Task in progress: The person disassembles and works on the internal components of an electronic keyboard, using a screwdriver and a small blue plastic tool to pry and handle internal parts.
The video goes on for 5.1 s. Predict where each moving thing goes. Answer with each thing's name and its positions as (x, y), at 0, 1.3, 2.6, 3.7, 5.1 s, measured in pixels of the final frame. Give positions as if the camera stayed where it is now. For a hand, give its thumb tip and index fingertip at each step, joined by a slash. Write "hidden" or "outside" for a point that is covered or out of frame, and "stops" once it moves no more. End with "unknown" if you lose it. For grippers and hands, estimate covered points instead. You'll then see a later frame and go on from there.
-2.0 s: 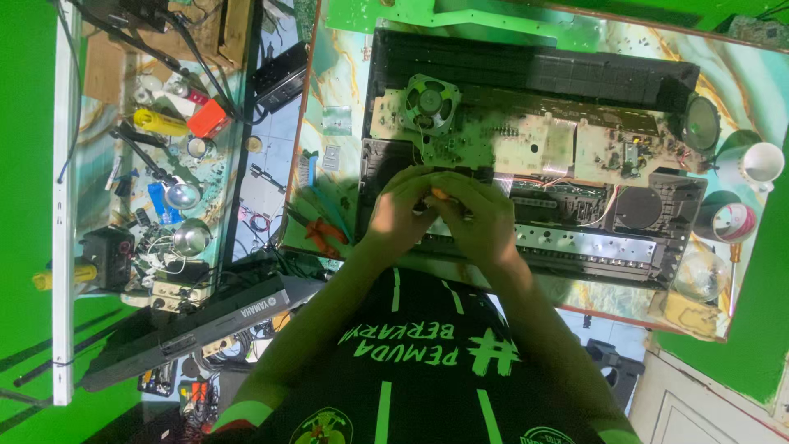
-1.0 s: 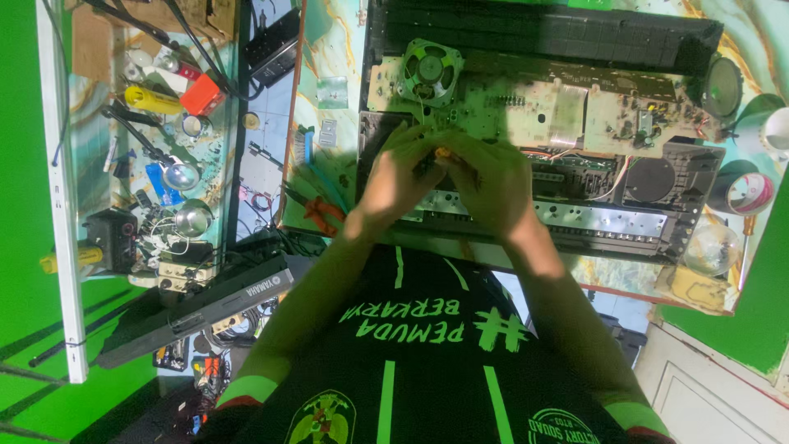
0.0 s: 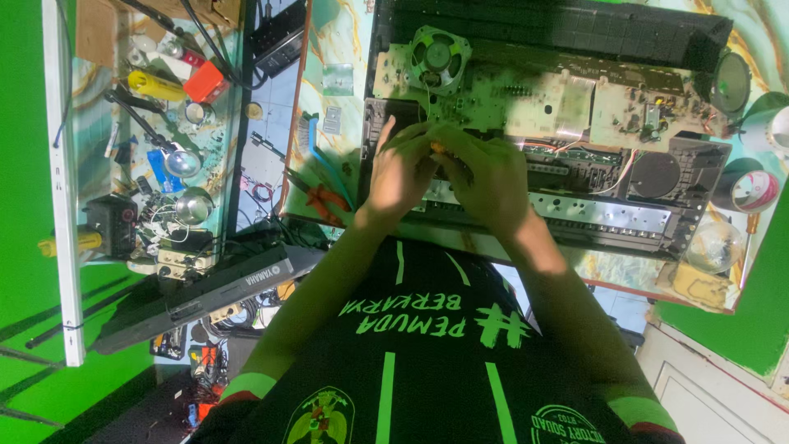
orange and black screwdriver: (438, 148) (365, 180) (384, 164) (420, 74) (415, 101)
left hand: (435, 152)/(444, 124) (358, 170)/(365, 171) (402, 170)/(400, 165) (421, 80)/(424, 53) (426, 108)/(417, 87)
right hand: (438, 156)/(435, 132) (463, 218)/(464, 216) (480, 193)/(483, 199) (443, 69)/(447, 51) (444, 96)/(457, 89)

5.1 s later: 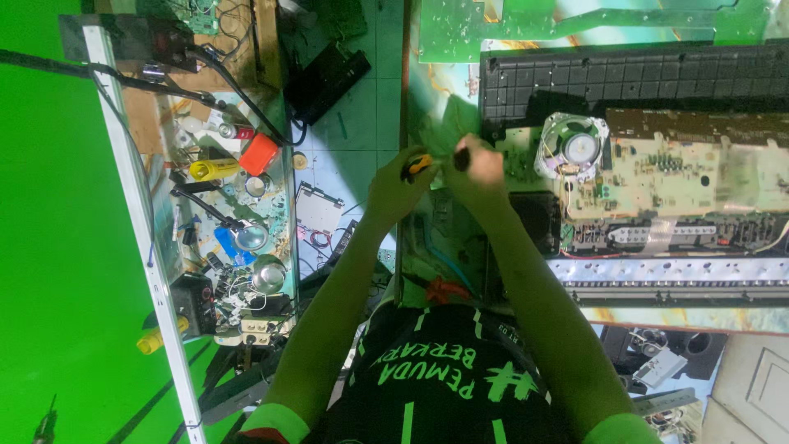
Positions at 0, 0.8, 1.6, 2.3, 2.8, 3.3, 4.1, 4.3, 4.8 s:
orange and black screwdriver: (420, 166) (462, 268) (470, 271) (488, 301) (539, 340) (555, 343) (536, 325) (533, 330) (540, 333)
left hand: (431, 172)/(420, 153) (470, 248)/(478, 249) (468, 248)/(474, 248) (418, 257)/(418, 254) (424, 249)/(422, 245) (404, 235)/(402, 231) (400, 240)/(406, 236) (395, 242)/(408, 236) (406, 246)/(419, 237)
right hand: (446, 159)/(458, 151) (498, 271)/(501, 259) (477, 299)/(477, 263) (459, 296)/(460, 294) (467, 298)/(458, 296) (473, 277)/(474, 273) (458, 278)/(463, 278) (452, 282)/(456, 279) (458, 278)/(464, 278)

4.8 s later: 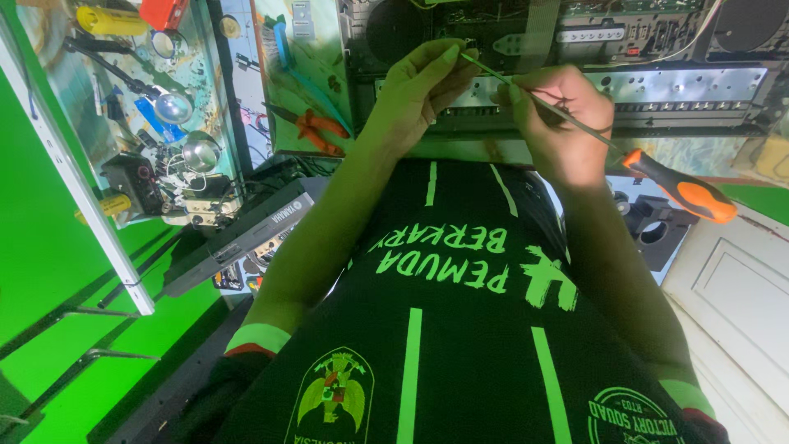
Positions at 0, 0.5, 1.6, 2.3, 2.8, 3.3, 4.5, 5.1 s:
orange and black screwdriver: (624, 153) (648, 137) (660, 130) (661, 123) (663, 122) (665, 123) (595, 122) (591, 120)
left hand: (444, 56)/(460, 45) (454, 60)/(463, 49) (467, 57)/(492, 52) (464, 66)/(472, 66) (452, 51)/(472, 60) (428, 45)/(430, 37) (461, 69)/(473, 45) (459, 73)/(472, 46)
right hand: (517, 92)/(526, 91) (526, 87)/(528, 85) (528, 83)/(528, 78) (526, 86)/(527, 81) (527, 86)/(530, 85) (534, 79)/(535, 75) (515, 76)/(519, 73) (510, 70)/(517, 69)

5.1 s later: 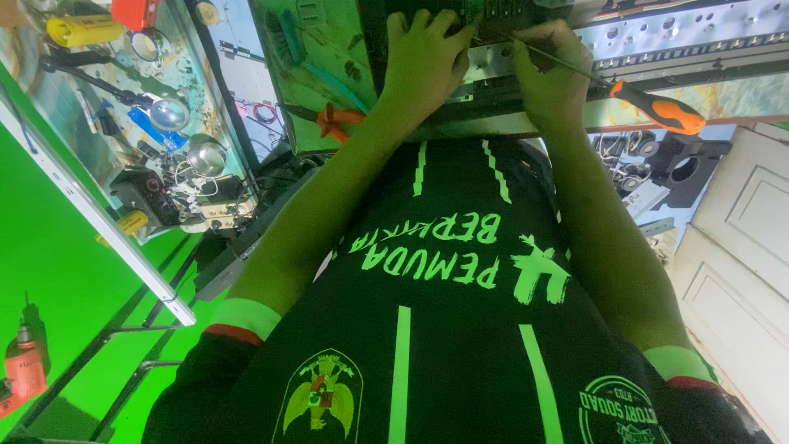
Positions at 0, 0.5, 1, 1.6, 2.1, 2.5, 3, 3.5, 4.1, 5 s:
orange and black screwdriver: (611, 86) (609, 85) (607, 86) (605, 54) (578, 59) (557, 51) (522, 98) (520, 67) (523, 44) (511, 51)
left hand: (461, 51)/(472, 20) (463, 51)/(476, 19) (467, 50)/(476, 25) (456, 46)/(476, 14) (449, 52)/(474, 19) (445, 49)/(469, 21) (487, 78)/(500, 45) (499, 60)/(523, 44) (498, 39)/(501, 35) (504, 62)/(519, 28)
right hand: (516, 42)/(524, 39) (518, 43)/(525, 41) (520, 44)/(522, 37) (514, 36)/(518, 35) (504, 35)/(510, 45) (511, 52)/(499, 35) (507, 54)/(509, 56) (554, 31)/outside (562, 59)/(542, 46) (542, 64)/(521, 42)

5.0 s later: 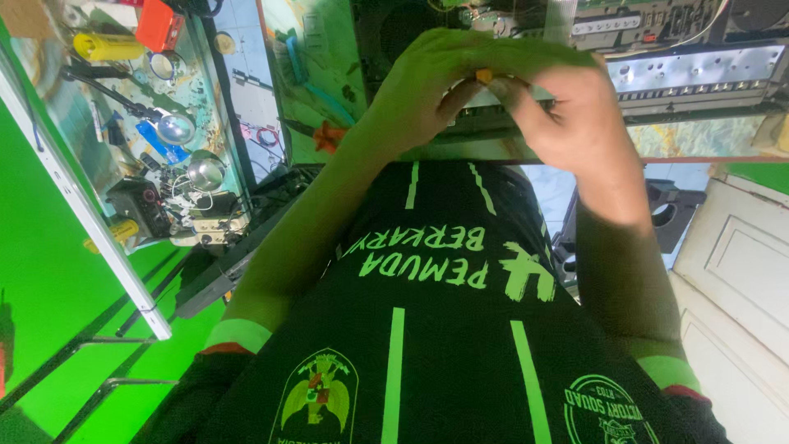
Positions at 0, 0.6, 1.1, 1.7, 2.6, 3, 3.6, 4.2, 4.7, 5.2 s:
orange and black screwdriver: (483, 76) (480, 86) (481, 73) (477, 75) (492, 61) (491, 75) (500, 64) (515, 51) (499, 48) (504, 43)
left hand: (480, 87)/(492, 58) (472, 96)/(480, 43) (476, 84)/(490, 59) (474, 87)/(481, 74) (473, 77)/(484, 45) (485, 78)/(487, 52) (489, 76)/(486, 64) (501, 70)/(493, 62) (506, 67)/(505, 43) (497, 64)/(504, 25)
right hand: (508, 87)/(490, 68) (499, 94)/(481, 58) (495, 81)/(478, 57) (490, 78)/(471, 53) (490, 71)/(491, 55) (503, 80)/(497, 70) (512, 80)/(503, 52) (505, 87)/(509, 64) (504, 69)/(506, 47) (508, 63)/(514, 33)

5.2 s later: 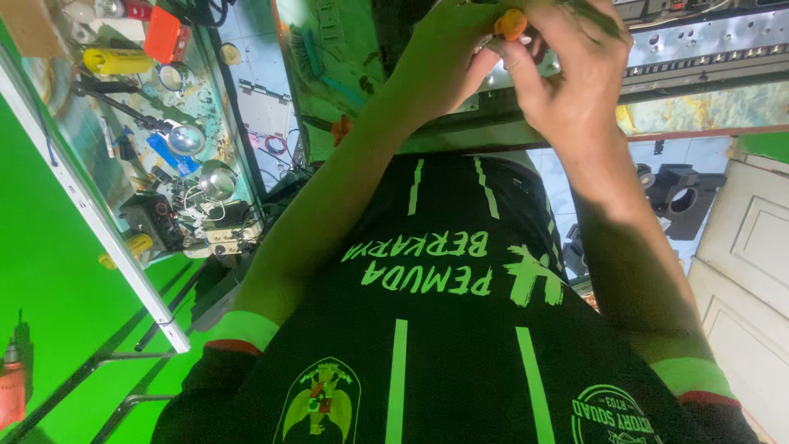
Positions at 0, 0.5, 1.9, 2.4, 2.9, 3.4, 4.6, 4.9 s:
orange and black screwdriver: (510, 25) hidden (470, 98) (466, 84) (469, 92) (469, 92) (469, 92) hidden
blue plastic brush: (328, 79) (328, 79) (328, 79) (328, 79) (328, 79) (328, 79) outside outside
left hand: (503, 49)/(509, 8) outside (444, 108)/(443, 83) (432, 92)/(428, 102) (375, 106)/(376, 95) (351, 88)/(354, 73) (464, 52)/(442, 34) (490, 46)/(488, 29)
right hand: (515, 44)/(521, 11) (537, 31)/(543, 5) (590, 77)/(591, 78) (570, 69)/(578, 72) (503, 84)/(502, 86) (469, 95)/(463, 86) (478, 72)/(473, 19) (580, 53)/(586, 10)

